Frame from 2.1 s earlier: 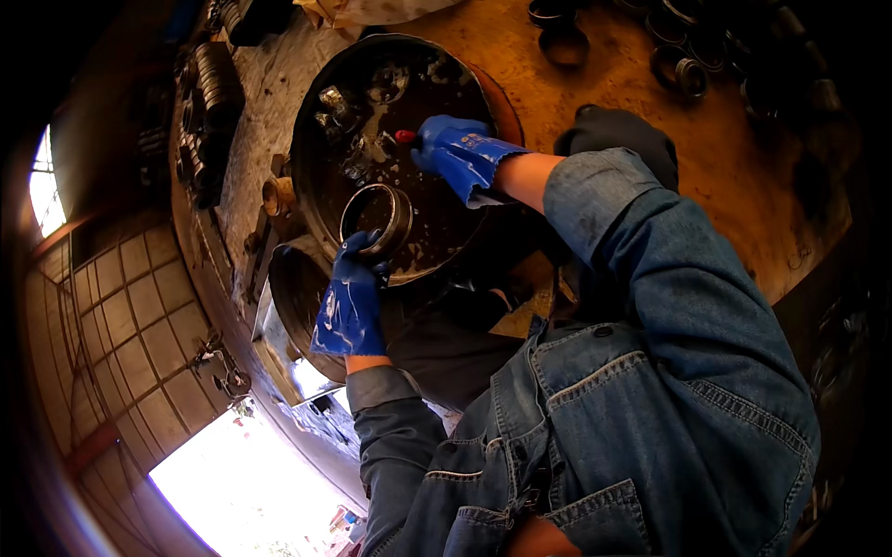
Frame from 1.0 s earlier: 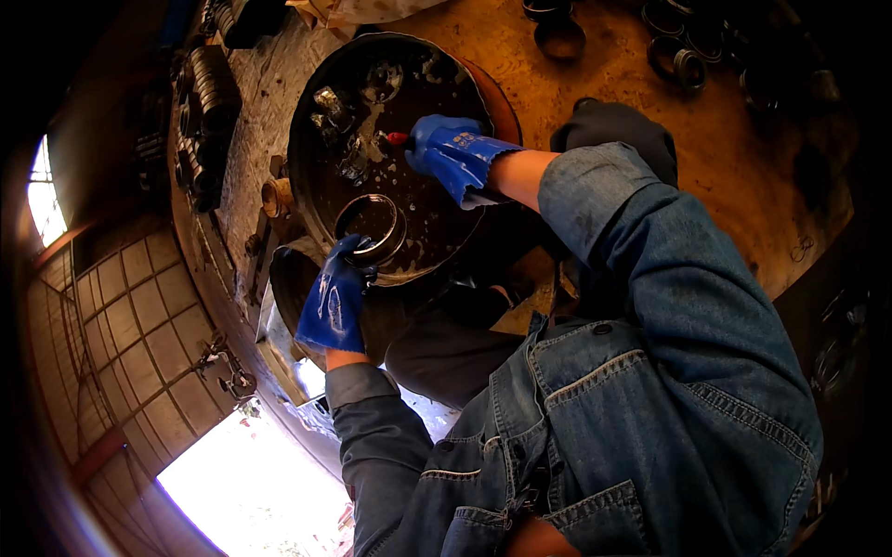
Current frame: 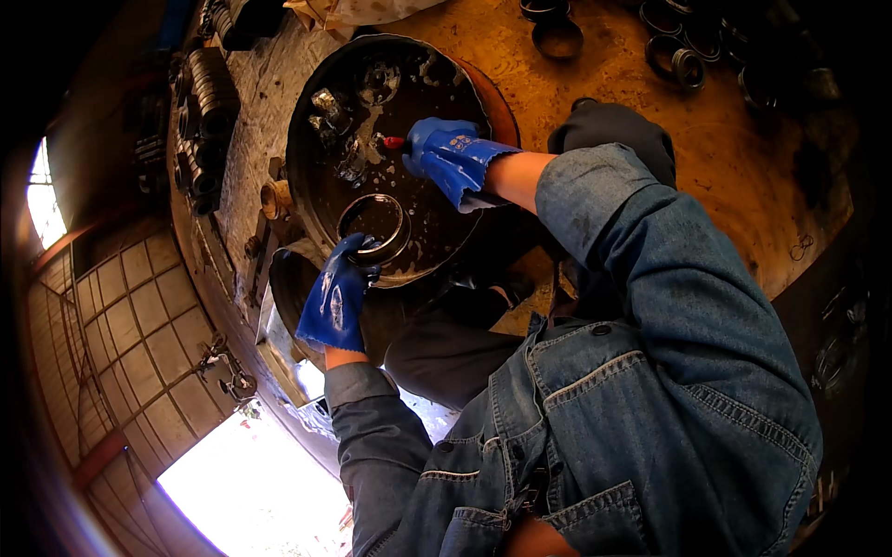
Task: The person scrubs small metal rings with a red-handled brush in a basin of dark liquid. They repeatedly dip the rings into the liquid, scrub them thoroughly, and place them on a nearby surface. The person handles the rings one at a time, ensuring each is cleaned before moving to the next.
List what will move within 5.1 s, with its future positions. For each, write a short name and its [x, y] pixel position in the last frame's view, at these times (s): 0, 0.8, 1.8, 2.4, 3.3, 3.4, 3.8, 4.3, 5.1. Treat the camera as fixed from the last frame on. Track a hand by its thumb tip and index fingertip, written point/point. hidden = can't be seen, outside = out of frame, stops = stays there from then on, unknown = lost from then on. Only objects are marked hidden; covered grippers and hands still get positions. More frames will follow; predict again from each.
red-handled brush: [387, 143] [427, 166] [459, 153] [467, 183] [455, 165] [452, 147] [432, 147] [437, 151] [421, 187]
small metal ring: [374, 230] [356, 80] hidden hidden hidden hidden hidden hidden hidden
small metal ring: hidden hidden hidden hidden [336, 213] [355, 201] [431, 209] stops
left hand: [359, 238]/[370, 239] [325, 90]/[338, 92] [360, 215]/[364, 214] [325, 165]/[330, 173] [323, 219]/[331, 222] [340, 208]/[348, 211] [418, 221]/[421, 216] [423, 219]/[425, 212] [405, 200]/[418, 213]
right hand: [409, 169]/[420, 161] [450, 175]/[455, 173] [453, 167]/[466, 155] [458, 192]/[464, 182] [449, 179]/[462, 168] [440, 162]/[450, 154] [412, 172]/[429, 170] [422, 163]/[439, 168] [419, 217]/[431, 217]

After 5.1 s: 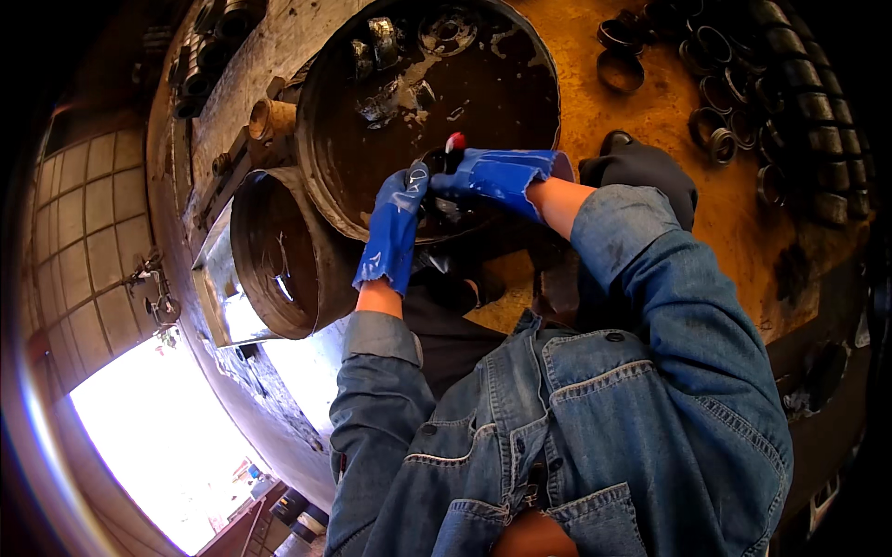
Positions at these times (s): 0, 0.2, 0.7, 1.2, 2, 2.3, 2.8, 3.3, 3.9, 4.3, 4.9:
red-handled brush: [452, 157] [448, 194] [454, 203] [458, 146] [471, 145] [457, 204] [465, 153] [454, 203] [440, 186] [459, 139] [464, 137]
small metal ring: [440, 188] [437, 183] [439, 181] [442, 190] [438, 202] [433, 207] [425, 186] [429, 186] [428, 198] [427, 174] [423, 178]
left hand: [421, 165]/[426, 183] [418, 168]/[428, 186] [415, 167]/[428, 189] [415, 168]/[421, 185] [428, 155]/[408, 164] [447, 158]/[427, 162] [432, 199]/[398, 189] [429, 186]/[410, 177] [424, 188]/[420, 198] [429, 172]/[417, 168] [408, 187]/[401, 159]
right hand: [440, 187]/[448, 191] [454, 198]/[456, 187] [458, 194]/[462, 188] [443, 186]/[432, 185] [441, 179]/[452, 186] [462, 215]/[467, 211] [445, 178]/[458, 186] [461, 209]/[466, 203] [443, 194]/[447, 187] [446, 162]/[458, 169] [446, 156]/[464, 160]

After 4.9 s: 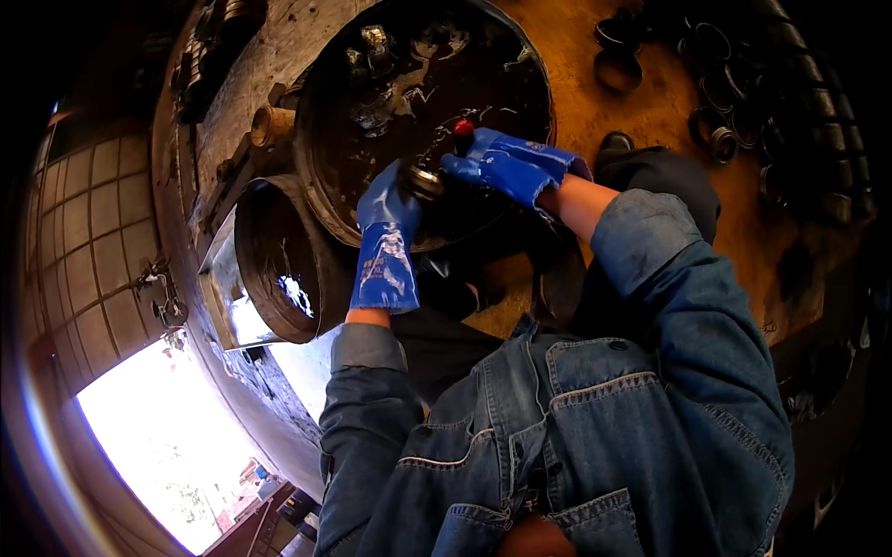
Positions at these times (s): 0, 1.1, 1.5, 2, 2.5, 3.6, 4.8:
red-handled brush: [461, 141] [445, 153] [491, 110] [486, 119] [481, 105] [489, 124] [458, 137]
small metal ring: [422, 181] [434, 192] [443, 184] [451, 176] [440, 183] [441, 189] [432, 198]
left hand: [408, 190]/[401, 163] [418, 194]/[399, 163] [416, 201]/[395, 164] [456, 188]/[432, 176] [438, 207]/[424, 190] [436, 213]/[418, 196] [439, 216]/[415, 204]
right hand: [443, 161]/[463, 164] [431, 173]/[440, 171] [472, 116]/[484, 128] [463, 135]/[479, 143] [448, 120]/[464, 123] [467, 138]/[482, 145] [433, 161]/[447, 160]

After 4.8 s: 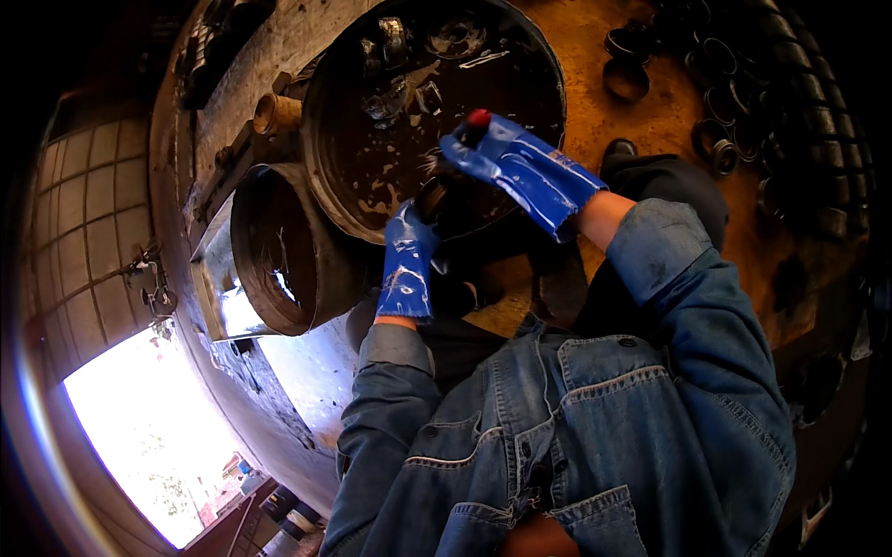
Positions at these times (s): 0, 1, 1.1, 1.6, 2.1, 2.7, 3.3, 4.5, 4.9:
red-handled brush: [468, 135] [485, 115] [455, 133] [446, 150] [479, 120] [492, 130] [463, 114] [502, 113] [477, 159]
small metal ring: [435, 196] [438, 186] [429, 195] [426, 196] [443, 185] [439, 188] [433, 189] [427, 182] [394, 177]
left hand: [441, 214]/[418, 202] [438, 204]/[417, 189] [438, 208]/[419, 196] [439, 213]/[420, 203] [452, 208]/[435, 193] [438, 210]/[417, 191] [433, 199]/[414, 181] [416, 193]/[411, 188] [383, 187]/[386, 189]
right hand: [443, 157]/[456, 157] [460, 131]/[473, 130] [435, 149]/[448, 151] [429, 165]/[439, 166] [465, 134]/[480, 137] [469, 141]/[483, 144] [449, 129]/[458, 136] [476, 122]/[485, 145] [472, 168]/[486, 159]

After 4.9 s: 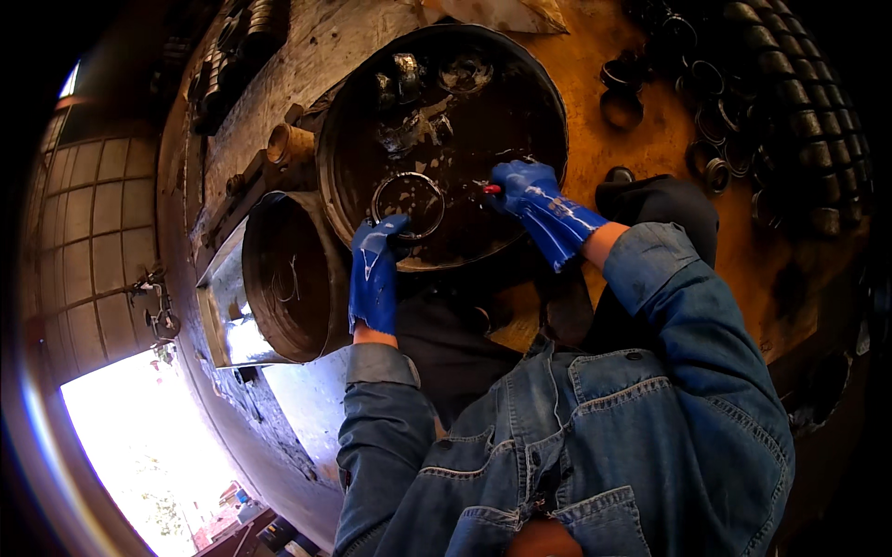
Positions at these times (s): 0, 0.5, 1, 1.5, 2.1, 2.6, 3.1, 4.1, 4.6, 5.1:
red-handled brush: [488, 188] [444, 141] [458, 188] [523, 169] [531, 187] [529, 184] [535, 183] [534, 184] [532, 184] [526, 189]
small metal ring: [408, 206] [457, 192] [423, 188] [423, 203] [445, 210] [439, 208] [442, 204] [444, 201] [435, 201] [438, 206]
left hand: [398, 215]/[401, 217] [447, 208]/[432, 202] [424, 196]/[416, 195] [416, 206]/[416, 205] [439, 213]/[429, 206] [438, 211]/[424, 199] [440, 207]/[427, 199] [441, 204]/[427, 195] [434, 207]/[423, 195] [436, 210]/[419, 202]
right hand: [483, 197]/[496, 188] [436, 123]/[427, 155] [456, 180]/[467, 201] [508, 171]/[512, 164] [519, 184]/[527, 180] stops

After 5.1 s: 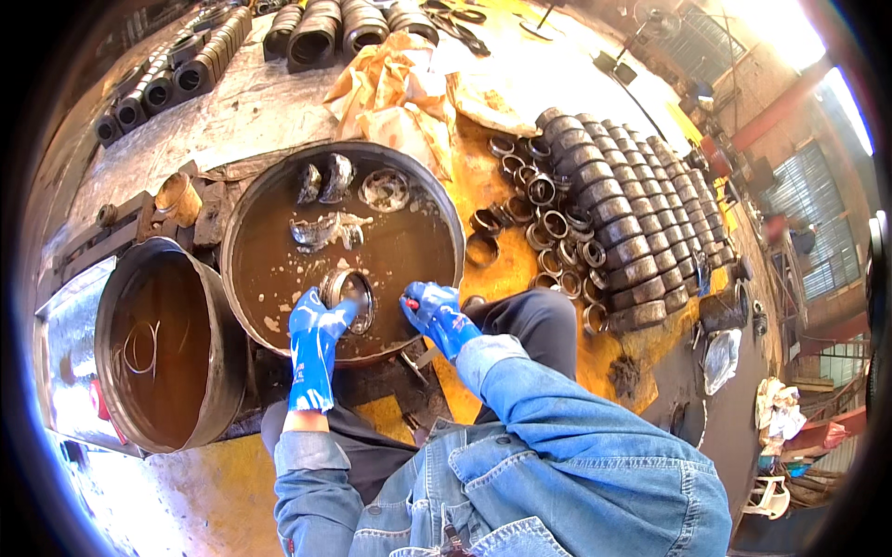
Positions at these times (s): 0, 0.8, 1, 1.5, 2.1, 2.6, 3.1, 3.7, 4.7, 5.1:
red-handled brush: [410, 302] [408, 305] [389, 310] [354, 326] [395, 279] [403, 262] [404, 282] [405, 279] [397, 278] [396, 284]
small metal ring: [347, 299] [344, 300] [333, 310] [515, 122] hidden hidden hidden hidden hidden hidden
small metal ring: [312, 233] [312, 233] [312, 233] [312, 233] [312, 233] [312, 233] [312, 233] [312, 233] [294, 220] [261, 254]
left hand: [350, 302]/[325, 294] [340, 306]/[323, 297] [332, 314]/[313, 301] [501, 127]/[482, 114] [335, 295]/[324, 289] [283, 255]/[267, 259] [260, 251]/[256, 250] [275, 259]/[264, 252] [295, 245]/[279, 217] [262, 271]/[247, 244]
right hand: [405, 299]/[410, 298] [404, 301]/[408, 299] [393, 307]/[401, 301] [369, 314]/[375, 302] [396, 283]/[401, 278] [391, 267]/[397, 269] [399, 282]/[399, 280] [399, 281]/[401, 281] [391, 281]/[397, 282] [387, 286]/[395, 286]

